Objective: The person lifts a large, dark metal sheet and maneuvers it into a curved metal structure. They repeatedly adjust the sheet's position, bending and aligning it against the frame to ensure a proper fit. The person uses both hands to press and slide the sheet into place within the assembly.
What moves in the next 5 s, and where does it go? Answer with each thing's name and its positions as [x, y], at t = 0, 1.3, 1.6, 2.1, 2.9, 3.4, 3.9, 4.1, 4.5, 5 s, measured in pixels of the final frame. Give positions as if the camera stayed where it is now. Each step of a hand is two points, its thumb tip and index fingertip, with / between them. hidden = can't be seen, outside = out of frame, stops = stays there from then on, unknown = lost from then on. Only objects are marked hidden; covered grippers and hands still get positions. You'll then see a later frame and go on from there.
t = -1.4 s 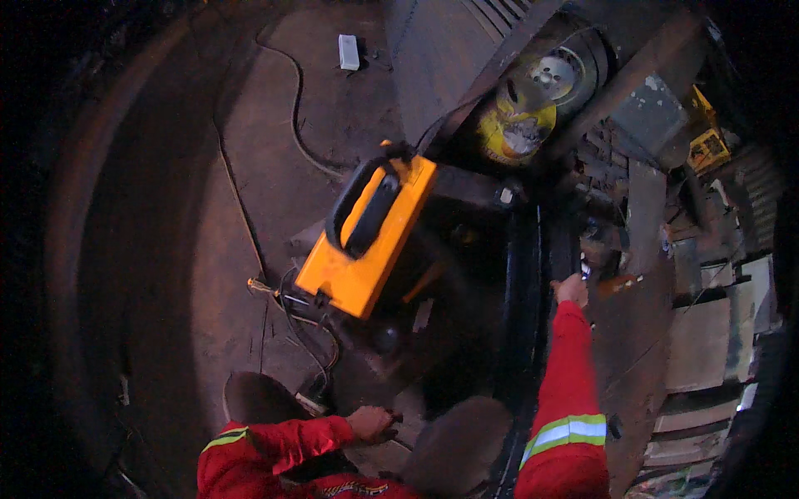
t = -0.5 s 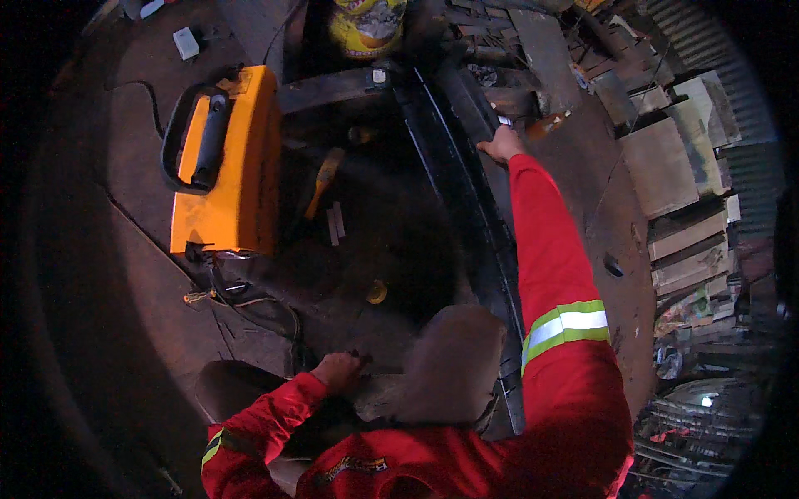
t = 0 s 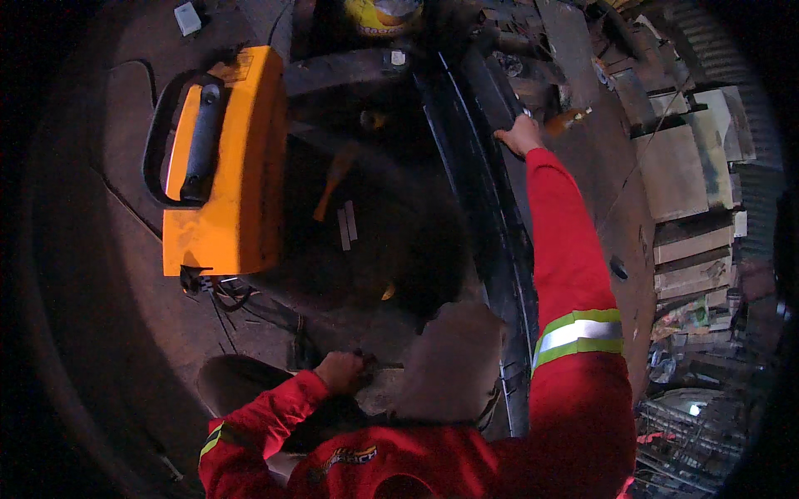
long dark metal sheet: [516, 177] [539, 191] [529, 187] [513, 192] [516, 194] [507, 193] [527, 204] [521, 201] [514, 205] [502, 211]
left hand: [367, 379]/[365, 364] [376, 382]/[371, 366] [405, 370]/[405, 355] [507, 128]/[512, 122] [503, 137]/[518, 134] [502, 146]/[519, 137] [522, 159]/[524, 154] [517, 158]/[523, 150] [508, 155]/[524, 148] [503, 153]/[520, 143]
right hand: [497, 134]/[515, 123] [520, 139]/[524, 145] [506, 140]/[513, 145] [509, 152]/[510, 153] [510, 148]/[512, 144] [506, 154]/[515, 148] [518, 166]/[519, 162] [515, 166]/[517, 160] [513, 159]/[517, 157] [510, 168]/[518, 165]

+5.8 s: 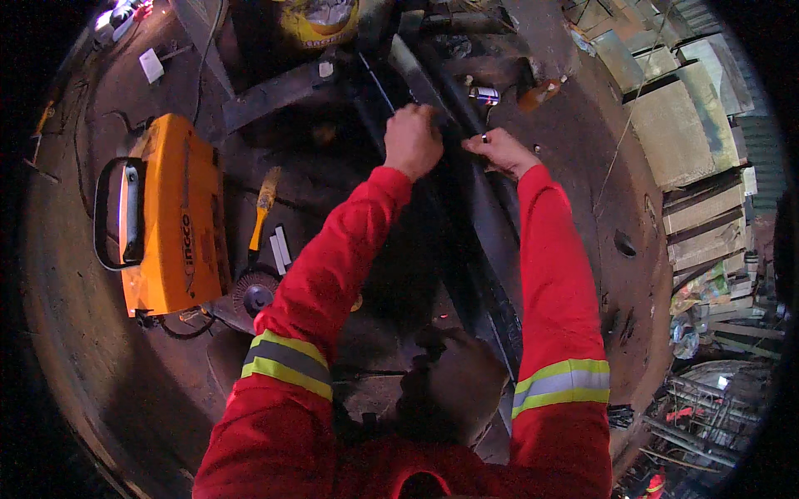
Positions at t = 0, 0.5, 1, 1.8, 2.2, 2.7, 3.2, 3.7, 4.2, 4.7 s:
long dark metal sheet: [481, 200] [481, 199] [476, 211] [464, 185] [464, 179] [472, 175] [475, 175] [473, 213] [476, 197] [482, 185]
left hand: [432, 131]/[429, 112] [433, 161]/[434, 142] [454, 147]/[465, 138] [460, 143]/[457, 139] [454, 156]/[460, 158] [448, 158]/[447, 165] [436, 155]/[437, 160] [434, 150]/[426, 148] [419, 151]/[399, 146] [430, 152]/[411, 149]
right hand: [462, 142]/[465, 152] [466, 149]/[476, 158] [467, 162]/[475, 159] [469, 183]/[476, 147] [467, 198]/[469, 195] [470, 193]/[471, 195] [463, 193]/[463, 193] [432, 227]/[433, 209] [449, 245]/[450, 213] [460, 243]/[460, 220]

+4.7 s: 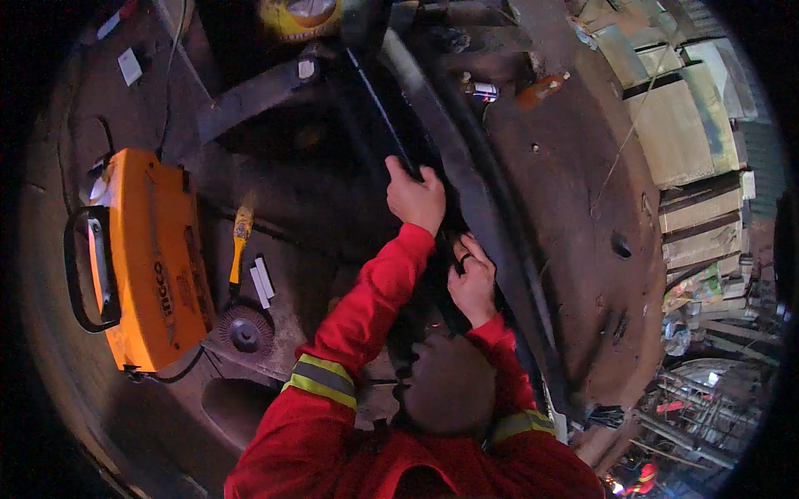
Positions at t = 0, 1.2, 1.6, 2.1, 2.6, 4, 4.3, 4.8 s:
long dark metal sheet: [481, 206] [502, 245] [471, 239] [485, 194] [495, 195] [478, 217] [476, 212] [475, 220]
left hand: [424, 169]/[403, 164] [221, 474]/[241, 439] outside [438, 124]/[436, 125] [455, 131]/[455, 131] [437, 163]/[436, 168] [430, 153]/[429, 155] [426, 161]/[426, 161]
right hand: [455, 267]/[456, 243] [465, 251]/[474, 235] [445, 219]/[448, 224] [468, 217]/[466, 216] [464, 189]/[465, 189] [456, 184]/[453, 181] [458, 179]/[464, 190] [458, 184]/[461, 192]

